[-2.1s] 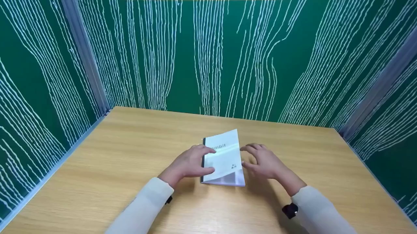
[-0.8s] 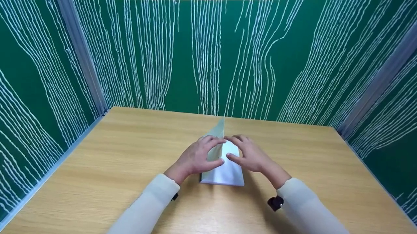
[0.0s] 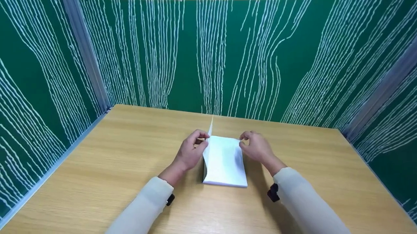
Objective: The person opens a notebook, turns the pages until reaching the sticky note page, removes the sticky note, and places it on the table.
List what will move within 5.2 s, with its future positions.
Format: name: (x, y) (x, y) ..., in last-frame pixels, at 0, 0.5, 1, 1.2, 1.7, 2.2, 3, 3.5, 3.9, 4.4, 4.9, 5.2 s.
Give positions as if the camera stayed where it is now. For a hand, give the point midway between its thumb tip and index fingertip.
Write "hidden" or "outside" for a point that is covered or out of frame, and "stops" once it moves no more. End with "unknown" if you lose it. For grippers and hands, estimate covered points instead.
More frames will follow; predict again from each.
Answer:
left hand: (217, 137) (213, 133) (213, 133) (213, 133) (213, 133) (213, 133) (212, 132) (208, 132) stops
right hand: (248, 140) (246, 142) (244, 144) (244, 143) (244, 143) (245, 142) (239, 135) (231, 136) (227, 136) (215, 137) (211, 139) (210, 139)

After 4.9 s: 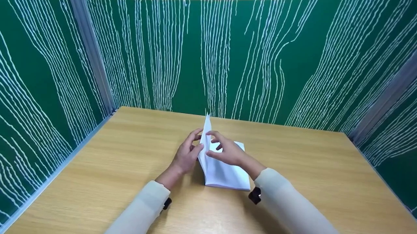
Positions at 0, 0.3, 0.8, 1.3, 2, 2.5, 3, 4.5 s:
right hand: (214, 142) (214, 142) (232, 140) (249, 145) (248, 146) (248, 147) (249, 143) (236, 141)

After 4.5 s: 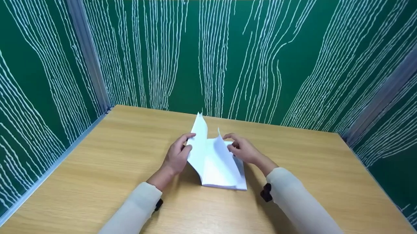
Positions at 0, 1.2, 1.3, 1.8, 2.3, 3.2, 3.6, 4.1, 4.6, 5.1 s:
right hand: (233, 141) (218, 145) (217, 146) (211, 148) (227, 145) (245, 147) (244, 148) (244, 148) (245, 146) (242, 139)

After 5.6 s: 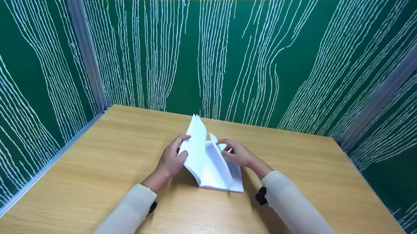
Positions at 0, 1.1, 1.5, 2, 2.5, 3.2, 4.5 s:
right hand: (227, 147) (215, 148) (211, 150) (223, 145) (240, 148) (241, 151) (232, 143)

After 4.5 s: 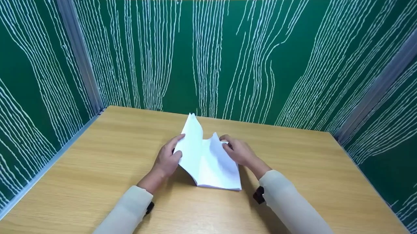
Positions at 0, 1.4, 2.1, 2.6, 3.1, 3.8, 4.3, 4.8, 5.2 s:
right hand: (229, 141) (217, 145) (211, 145) (206, 149) (227, 145) (240, 148) stops

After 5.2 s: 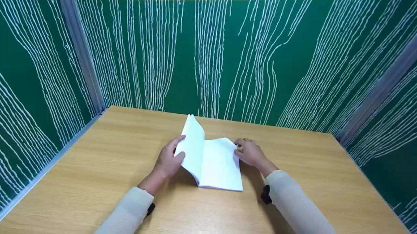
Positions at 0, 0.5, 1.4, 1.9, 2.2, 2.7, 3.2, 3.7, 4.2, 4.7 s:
right hand: (242, 146) (241, 143) (228, 148) (219, 151) (214, 152) (212, 151) (232, 150) (242, 149) stops

